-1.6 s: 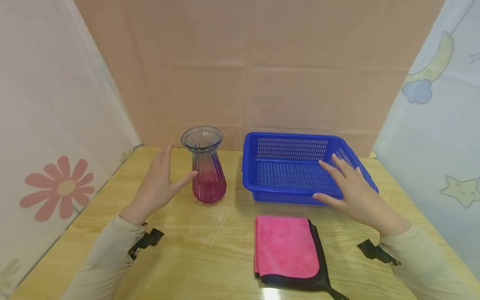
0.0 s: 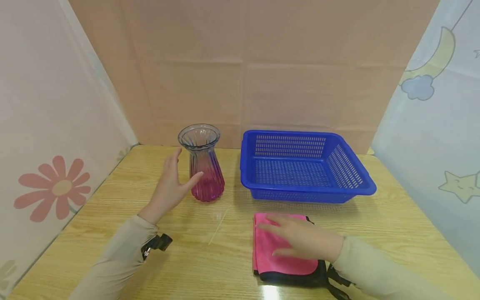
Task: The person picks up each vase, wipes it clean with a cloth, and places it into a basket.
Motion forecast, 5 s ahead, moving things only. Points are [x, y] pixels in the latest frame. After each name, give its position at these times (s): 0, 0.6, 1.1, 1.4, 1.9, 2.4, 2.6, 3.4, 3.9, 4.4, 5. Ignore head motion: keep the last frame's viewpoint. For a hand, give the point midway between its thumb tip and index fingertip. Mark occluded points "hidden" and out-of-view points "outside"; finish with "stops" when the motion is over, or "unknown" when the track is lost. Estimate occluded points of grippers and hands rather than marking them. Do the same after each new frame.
pink and blue glass vase: [203, 164] [203, 164] [203, 164] [204, 164] [204, 164] [204, 164] [204, 165] [204, 165] [204, 164] [204, 169] [204, 178]
pink and black cloth: [287, 262] [287, 262] [287, 249] [287, 249] [285, 249] [283, 246] [280, 242] [273, 231] [271, 229] [267, 227] [263, 225]
right hand: [268, 244] [263, 252] [262, 254] [261, 252] [265, 251] [270, 237] [272, 232] [277, 225] [276, 223] [274, 222] [270, 219]

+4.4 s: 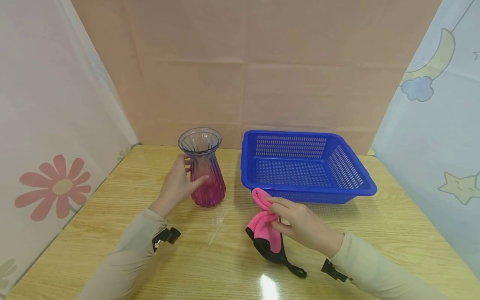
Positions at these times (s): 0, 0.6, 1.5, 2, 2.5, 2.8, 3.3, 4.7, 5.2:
pink and blue glass vase: [204, 169] [204, 178] [203, 180] [202, 181] [202, 180] [202, 180] [201, 180] [197, 179] [197, 178]
pink and black cloth: [267, 227] [262, 225] [242, 213] [234, 203] [226, 191] [223, 187] [221, 185] [219, 185] [218, 189]
right hand: [274, 223] [270, 219] [256, 206] [249, 195] [242, 183] [238, 178] [234, 175] [226, 172] [224, 175]

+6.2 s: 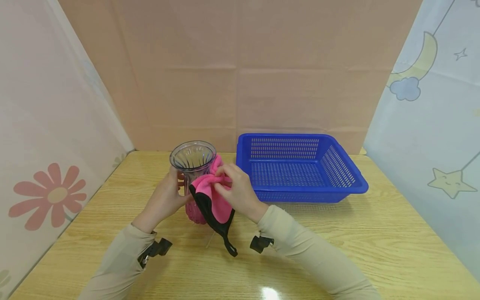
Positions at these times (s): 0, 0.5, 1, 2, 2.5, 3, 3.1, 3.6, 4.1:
pink and black cloth: [213, 195] [215, 198] [215, 200] [218, 206] [219, 209] [221, 212] [221, 212] [220, 211] [218, 207]
right hand: [217, 182] [217, 184] [219, 187] [221, 193] [221, 196] [222, 200] [222, 200] [222, 200] [221, 195]

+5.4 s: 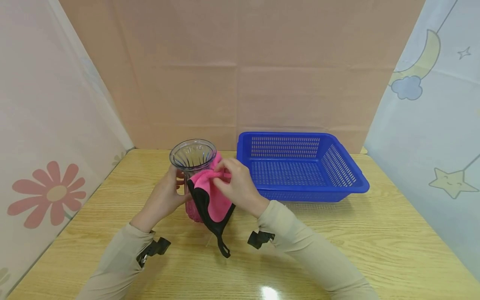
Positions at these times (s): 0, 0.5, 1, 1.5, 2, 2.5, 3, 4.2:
pink and black cloth: [211, 192] [211, 188] [212, 182] [211, 183] [211, 184] [210, 185] [210, 186] [209, 192]
right hand: [216, 177] [220, 172] [222, 168] [220, 169] [220, 170] [219, 170] [218, 171] [215, 178]

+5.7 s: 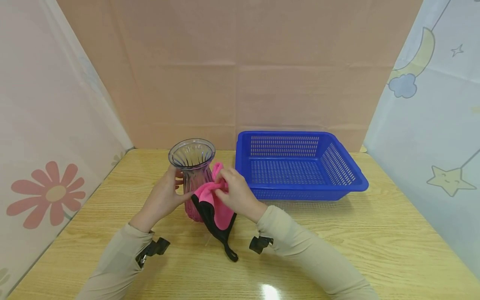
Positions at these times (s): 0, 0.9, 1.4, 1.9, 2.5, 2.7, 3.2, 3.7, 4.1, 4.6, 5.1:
pink and black cloth: [215, 203] [218, 208] [220, 209] [217, 206] [213, 197] [212, 194] [211, 189] [213, 185] stops
right hand: [219, 189] [221, 195] [222, 197] [221, 192] [218, 184] [216, 180] [217, 174] [220, 170] stops

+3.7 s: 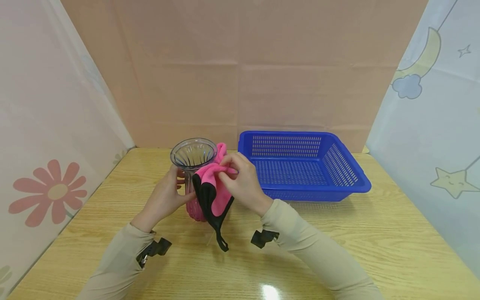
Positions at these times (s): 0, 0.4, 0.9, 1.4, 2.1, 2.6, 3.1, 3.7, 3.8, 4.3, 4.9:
pink and black cloth: [214, 185] [214, 182] [214, 181] [213, 182] [212, 183] [212, 187] [212, 190] [212, 194] [212, 194] [214, 198] [216, 204]
right hand: [222, 170] [223, 168] [223, 166] [221, 168] [220, 169] [218, 172] [216, 174] [215, 177] [216, 179] [217, 183] [219, 189]

